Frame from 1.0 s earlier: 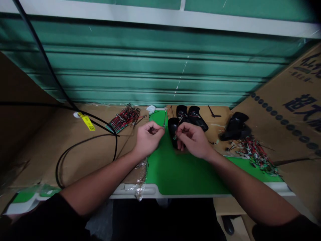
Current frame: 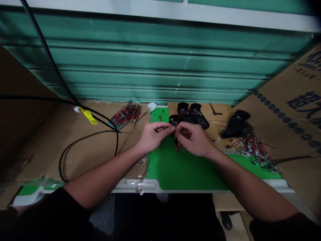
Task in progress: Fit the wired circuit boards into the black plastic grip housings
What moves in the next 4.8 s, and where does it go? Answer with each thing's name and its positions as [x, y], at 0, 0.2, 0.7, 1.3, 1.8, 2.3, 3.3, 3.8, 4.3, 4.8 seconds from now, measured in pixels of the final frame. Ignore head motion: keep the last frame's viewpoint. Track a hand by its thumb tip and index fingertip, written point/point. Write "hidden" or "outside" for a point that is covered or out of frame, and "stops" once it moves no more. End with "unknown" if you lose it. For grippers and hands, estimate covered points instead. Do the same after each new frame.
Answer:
black plastic grip housing: [174, 122] [174, 122] [174, 122] [174, 122] [174, 122] [176, 130] [174, 132] stops
small circuit board with red and black wires: [176, 133] [177, 131] [175, 133] [176, 132] [176, 133] [179, 124] [180, 127] stops
left hand: [177, 129]/[173, 128] [175, 125]/[168, 129] [177, 128]/[174, 128] [176, 124]/[170, 129] [176, 126]/[174, 124] [180, 138]/[169, 125] [180, 143]/[178, 134] [179, 143]/[178, 135] stops
right hand: [174, 136]/[178, 137] [176, 128]/[181, 131] [173, 140]/[177, 140] [178, 129]/[180, 132] [179, 140]/[179, 136] [178, 127]/[179, 123] [182, 129]/[179, 127] [184, 130]/[179, 127] [184, 129]/[175, 127] [179, 129]/[184, 125]

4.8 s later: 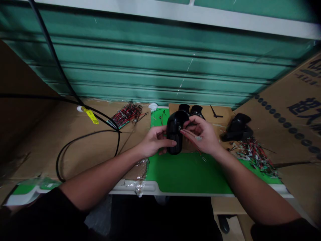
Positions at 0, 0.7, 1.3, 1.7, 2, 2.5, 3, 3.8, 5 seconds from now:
black plastic grip housing: [175, 133] [173, 136] [171, 139] [171, 140] [171, 138] [168, 130] [173, 144] [176, 149] [175, 149]
small circuit board with red and black wires: [180, 129] [180, 133] [179, 137] [176, 135] [177, 134] [171, 127] [178, 136] [178, 135] [180, 133]
left hand: [178, 144]/[177, 136] [180, 138]/[176, 136] [181, 135]/[177, 139] [176, 137]/[173, 141] [176, 135]/[173, 136] [171, 127]/[169, 130] [178, 143]/[177, 131] [183, 139]/[184, 138] [179, 141]/[179, 137]
right hand: [180, 131]/[186, 127] [178, 134]/[181, 132] [176, 140]/[179, 137] [175, 139]/[179, 138] [176, 136]/[179, 135] [182, 150]/[176, 135] [181, 138]/[178, 138] [177, 133]/[183, 135] [183, 134]/[181, 134]

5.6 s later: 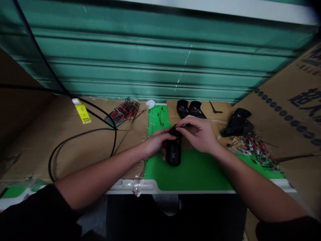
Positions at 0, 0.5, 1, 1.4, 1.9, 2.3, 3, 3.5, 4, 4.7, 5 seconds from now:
black plastic grip housing: [174, 146] [174, 146] [174, 144] [172, 144] [171, 143] [170, 142] [170, 139] [176, 134] [174, 133] stops
left hand: [177, 138]/[178, 135] [174, 129]/[177, 138] [177, 137]/[178, 134] [173, 137]/[175, 136] [173, 136]/[174, 134] [173, 133]/[175, 130] [172, 131]/[172, 130] [164, 123]/[160, 122] [160, 127]/[160, 123] [166, 130]/[168, 125] [164, 127]/[164, 122]
right hand: [178, 129]/[177, 129] [181, 129]/[176, 130] [183, 129]/[177, 128] [177, 135]/[174, 132] [179, 133]/[173, 127] [175, 137]/[171, 132] [171, 166]/[168, 117] [175, 154]/[173, 115] [174, 153]/[171, 118] stops

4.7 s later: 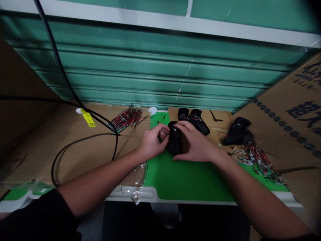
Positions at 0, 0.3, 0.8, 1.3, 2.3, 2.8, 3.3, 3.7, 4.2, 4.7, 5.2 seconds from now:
black plastic grip housing: [175, 139] [174, 138] [175, 138] [176, 139] [178, 125] [176, 117] stops
black plastic grip housing: [239, 127] [239, 127] [239, 127] [239, 127] [239, 127] [221, 134] [199, 141] [179, 149] [167, 146] stops
small circuit board with red and black wires: [160, 122] [160, 122] [160, 122] [160, 122] [160, 122] [159, 124] [162, 124] [163, 123] [162, 126] [173, 133] [173, 136]
left hand: [168, 136]/[169, 132] [166, 133]/[165, 128] [171, 138]/[172, 132] [173, 141]/[177, 137] [162, 128]/[158, 125] [159, 130]/[155, 132] [160, 121]/[159, 124] [161, 120]/[161, 125] [166, 122]/[163, 128] [175, 128]/[170, 138] [176, 127]/[171, 130]
right hand: [174, 159]/[172, 125] [175, 159]/[173, 125] [174, 158]/[173, 125] [174, 158]/[170, 128] [177, 138]/[178, 109] [215, 135]/[219, 120] unknown

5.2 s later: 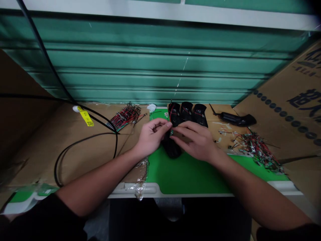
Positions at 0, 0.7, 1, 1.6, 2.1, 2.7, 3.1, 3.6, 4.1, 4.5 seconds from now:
black plastic grip housing: [172, 145] [172, 145] [172, 145] [172, 145] [172, 145] [172, 145] [172, 145] [167, 139] [164, 135] [166, 135]
small circuit board with red and black wires: [172, 131] [171, 136] [174, 131] [176, 126] [175, 129] [175, 129] [173, 132] [178, 128] [177, 129] [175, 131]
left hand: [175, 123]/[170, 126] [169, 120]/[168, 125] [172, 123]/[168, 127] [174, 125]/[173, 128] [178, 131]/[173, 130] [174, 129]/[174, 130] [175, 131]/[175, 131] [173, 138]/[162, 124] [171, 131]/[167, 130] [169, 130]/[167, 129]
right hand: [174, 137]/[171, 131] [175, 141]/[170, 135] [177, 137]/[174, 130] [178, 131]/[176, 126] [176, 134]/[173, 127] [175, 133]/[173, 127] [176, 135]/[174, 129] [177, 131]/[178, 124] [176, 134]/[177, 128] [175, 136]/[175, 130]

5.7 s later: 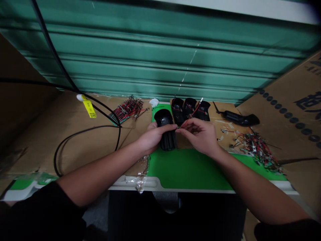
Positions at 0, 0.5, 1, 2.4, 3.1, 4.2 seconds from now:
black plastic grip housing: [166, 130] [166, 128] [165, 129] [174, 135] [173, 134] [170, 134]
left hand: [179, 126]/[172, 127] [180, 125]/[172, 126] [179, 126]/[173, 126] [172, 139]/[175, 127] stops

